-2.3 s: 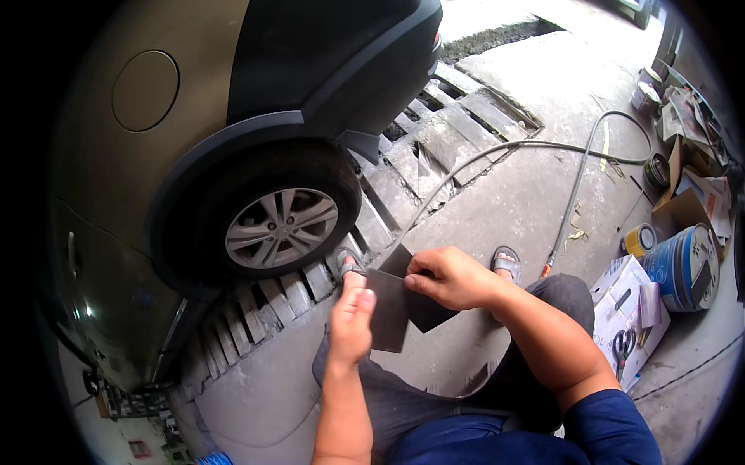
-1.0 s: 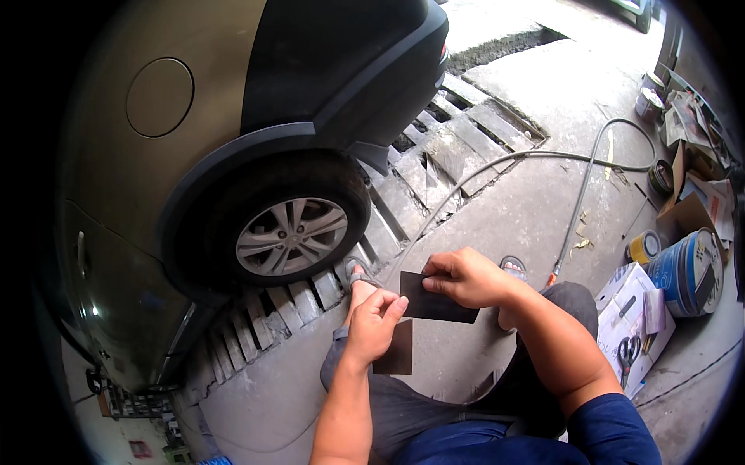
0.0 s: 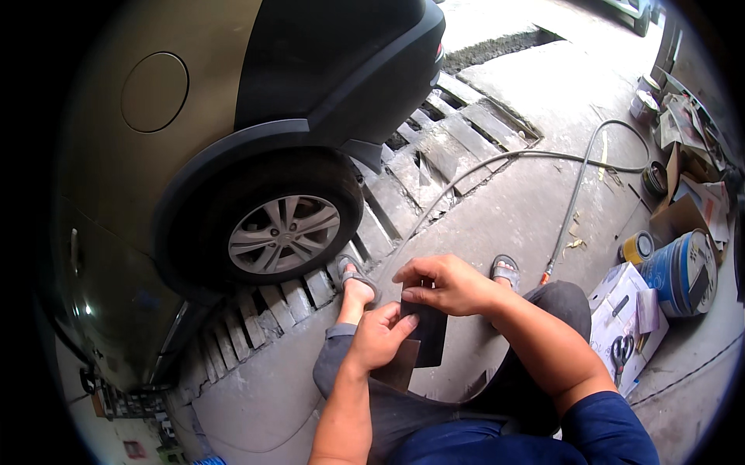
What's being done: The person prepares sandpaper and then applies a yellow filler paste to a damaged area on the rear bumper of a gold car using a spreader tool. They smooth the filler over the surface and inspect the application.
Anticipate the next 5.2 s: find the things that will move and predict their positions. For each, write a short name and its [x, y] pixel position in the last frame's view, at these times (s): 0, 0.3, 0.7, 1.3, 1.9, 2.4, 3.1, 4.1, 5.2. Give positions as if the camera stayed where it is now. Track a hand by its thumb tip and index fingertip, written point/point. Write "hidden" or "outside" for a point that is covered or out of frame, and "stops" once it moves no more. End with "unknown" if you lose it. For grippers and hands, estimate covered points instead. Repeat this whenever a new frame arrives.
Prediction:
thin rectangular metal spreader: [398, 365] [373, 365] [365, 278] [326, 287] [356, 282] [342, 299] [376, 323] [327, 288] [349, 294]
thin rectangular metal spreader: [426, 332] [398, 324] [374, 329] [390, 324] [389, 310] [385, 317] [388, 286] [377, 326] [383, 293]
left hand: [415, 317]/[413, 321] [381, 308]/[382, 313] [348, 285]/[352, 298] [299, 293]/[321, 263] [342, 296]/[346, 266] [305, 291]/[343, 263] [358, 291]/[372, 272] [327, 297]/[302, 265] [341, 298]/[334, 267]
right hand: [408, 298]/[400, 280] [429, 282]/[423, 270] [394, 345]/[386, 324] [398, 325]/[378, 293] [391, 334]/[387, 291] [399, 346]/[376, 307] [395, 306]/[388, 274] [384, 351]/[371, 322] [390, 317]/[383, 288]

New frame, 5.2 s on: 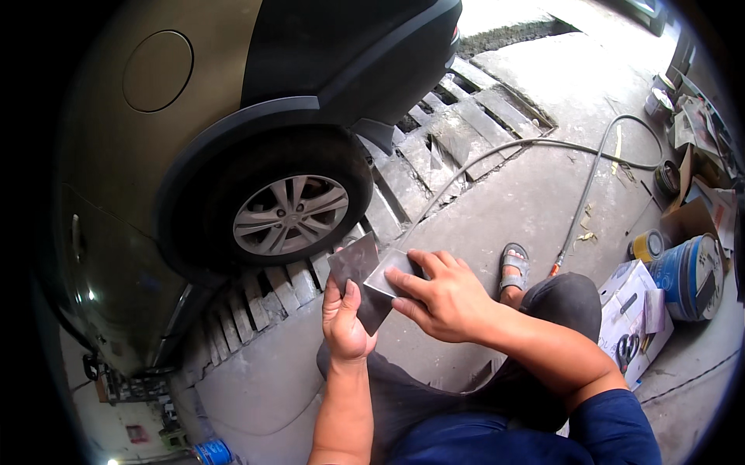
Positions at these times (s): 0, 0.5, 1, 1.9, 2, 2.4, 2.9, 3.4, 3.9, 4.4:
thin rectangular metal spreader: [359, 279] [361, 278] [360, 273] [363, 275] [366, 281] [366, 273] [365, 269] [368, 267] [355, 267] [358, 267]
thin rectangular metal spreader: [395, 279] [392, 284] [389, 299] [386, 299] [393, 276] [385, 297] [380, 297] [379, 299] [383, 299] [388, 285]
left hand: [350, 283]/[344, 250] [352, 283]/[354, 256] [354, 281]/[359, 253] [353, 278]/[360, 252] [351, 279]/[364, 254] [325, 288]/[372, 255] [308, 298]/[367, 248] [310, 292]/[374, 247] [339, 276]/[359, 249] [335, 272]/[360, 245]
right hand: [400, 304]/[394, 274] [397, 313]/[388, 282] [392, 326]/[386, 299] [392, 319]/[389, 294] [395, 299]/[393, 274] [390, 320]/[385, 295] [388, 316]/[382, 289] [393, 306]/[388, 287] [389, 322]/[386, 299] [392, 307]/[391, 284]

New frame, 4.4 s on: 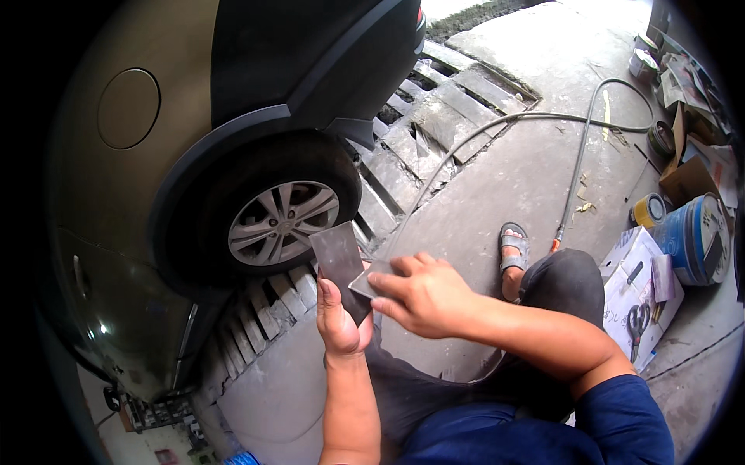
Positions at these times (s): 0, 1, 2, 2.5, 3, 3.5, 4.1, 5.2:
thin rectangular metal spreader: [341, 270] [346, 273] [351, 269] [353, 268] [358, 289] [374, 300] [367, 288] [371, 306]
thin rectangular metal spreader: [376, 284] [377, 286] [362, 295] [356, 295] [373, 266] [381, 246] [373, 260] [383, 254]
left hand: [317, 278]/[342, 247] [336, 286]/[344, 253] [334, 320]/[354, 247] [329, 313]/[349, 249] [332, 288]/[335, 245] [341, 278]/[348, 245] [349, 275]/[351, 242] [355, 287]/[370, 263]
right hand: [381, 305]/[379, 282] [382, 306]/[380, 281] [371, 317]/[366, 291] [365, 315]/[363, 288] [378, 293]/[376, 266] [385, 275]/[383, 247] [377, 284]/[377, 262] [389, 286]/[382, 253]

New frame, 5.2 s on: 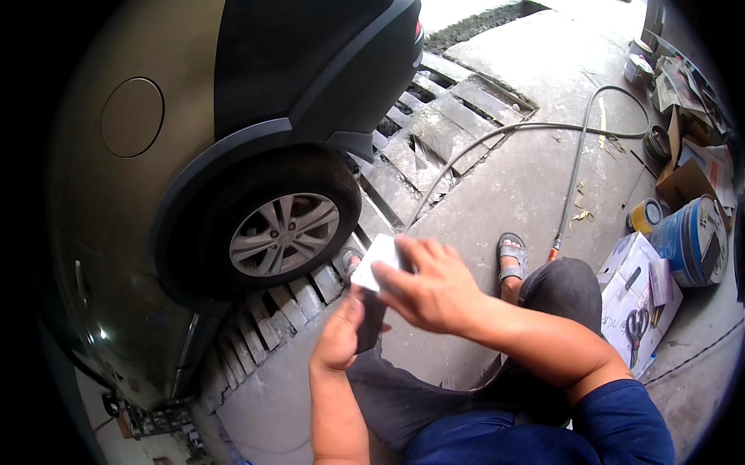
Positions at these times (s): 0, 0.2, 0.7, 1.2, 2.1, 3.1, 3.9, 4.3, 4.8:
thin rectangular metal spreader: [370, 316] [365, 309] [347, 297] [346, 299] [394, 319] [374, 303] [376, 310] [391, 314] [356, 304]
thin rectangular metal spreader: [382, 265] [394, 248] [414, 303] [422, 269] [429, 261] [419, 280] [435, 252] [401, 278] [418, 275]
left hand: [355, 298]/[369, 274] [355, 303]/[368, 279] [333, 288]/[333, 271] [337, 294]/[326, 275] [382, 307]/[376, 293] [362, 303]/[359, 300] [361, 300]/[359, 299] [375, 298]/[377, 298] [339, 296]/[331, 287]
right hand: [388, 297]/[380, 264] [398, 269]/[395, 236] [405, 292]/[398, 301] [419, 257]/[409, 232] [417, 244]/[428, 251] [407, 276]/[418, 266] [432, 259]/[428, 248] [405, 293]/[411, 285] [410, 270]/[418, 258]

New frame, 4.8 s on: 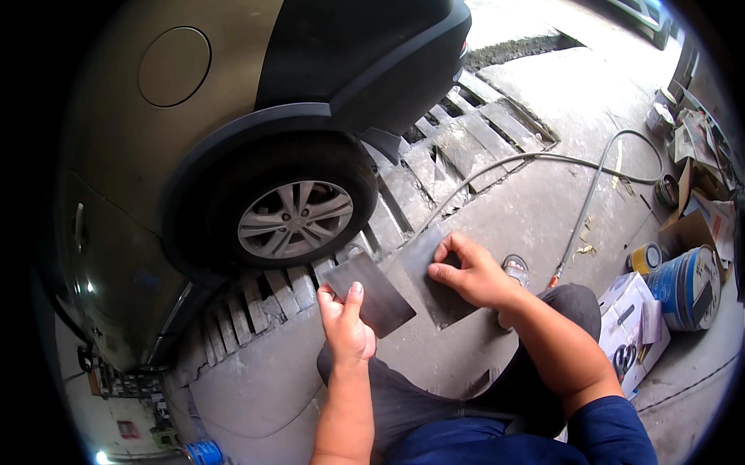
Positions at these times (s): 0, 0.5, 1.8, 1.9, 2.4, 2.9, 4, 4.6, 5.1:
thin rectangular metal spreader: [371, 295] [391, 295] [350, 296] [351, 292] [361, 290] [349, 289] [400, 345] [371, 337] [430, 304]
thin rectangular metal spreader: [438, 277] [433, 268] [418, 286] [389, 299] [427, 328] [436, 284] [413, 295] [450, 319] [464, 271]
left hand: [356, 285]/[348, 275] [395, 300]/[393, 277] [341, 287]/[325, 264] [350, 286]/[333, 265] [359, 279]/[354, 256] [345, 281]/[332, 256] [396, 305]/[399, 308] [353, 291]/[364, 314] [442, 255]/[441, 252]
right hand: [432, 270]/[440, 260] [428, 261]/[441, 252] [427, 295]/[409, 273] [416, 311]/[397, 291] [413, 317]/[424, 314] [433, 278]/[426, 234] [410, 301]/[410, 293] [442, 321]/[448, 312] [465, 276]/[462, 259]

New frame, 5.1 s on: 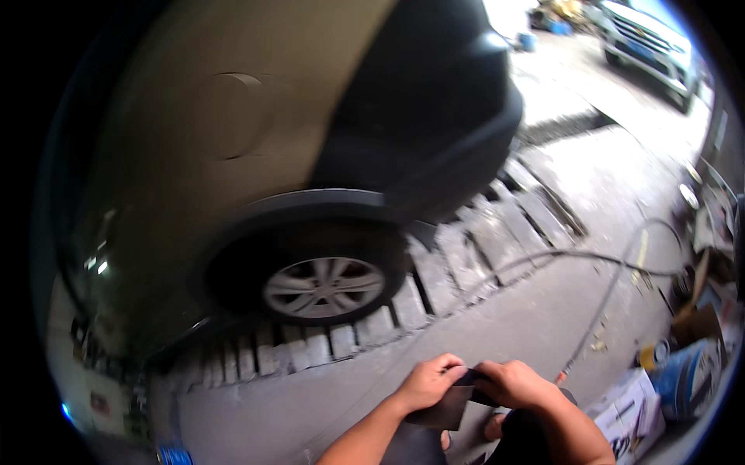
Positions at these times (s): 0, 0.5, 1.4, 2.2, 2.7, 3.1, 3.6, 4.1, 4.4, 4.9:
thin rectangular metal spreader: [442, 408] [434, 381] [629, 147] [612, 32] [617, 33] [597, 21] [585, 19] [579, 15] [570, 17] [562, 29]
thin rectangular metal spreader: [477, 385] [473, 365] [689, 148] [654, 57] [641, 45] [619, 30] [603, 24] [583, 16] [571, 13] [571, 12]
left hand: [460, 369]/[460, 363] [458, 349]/[453, 353] [628, 105]/[616, 122] [598, 12]/[594, 21] [622, 30]/[621, 35] [605, 20]/[605, 24] [590, 16]/[591, 21] [572, 11]/[574, 16] [561, 12]/[563, 18] [549, 22]/[554, 29]
right hand: [478, 389]/[477, 374] [479, 365]/[482, 360] [696, 142]/[685, 141] [653, 53]/[653, 59] [636, 37]/[638, 46] [618, 25]/[624, 34] [601, 20]/[607, 27] [579, 12]/[585, 18] [570, 8]/[577, 15] [574, 13]/[567, 9]

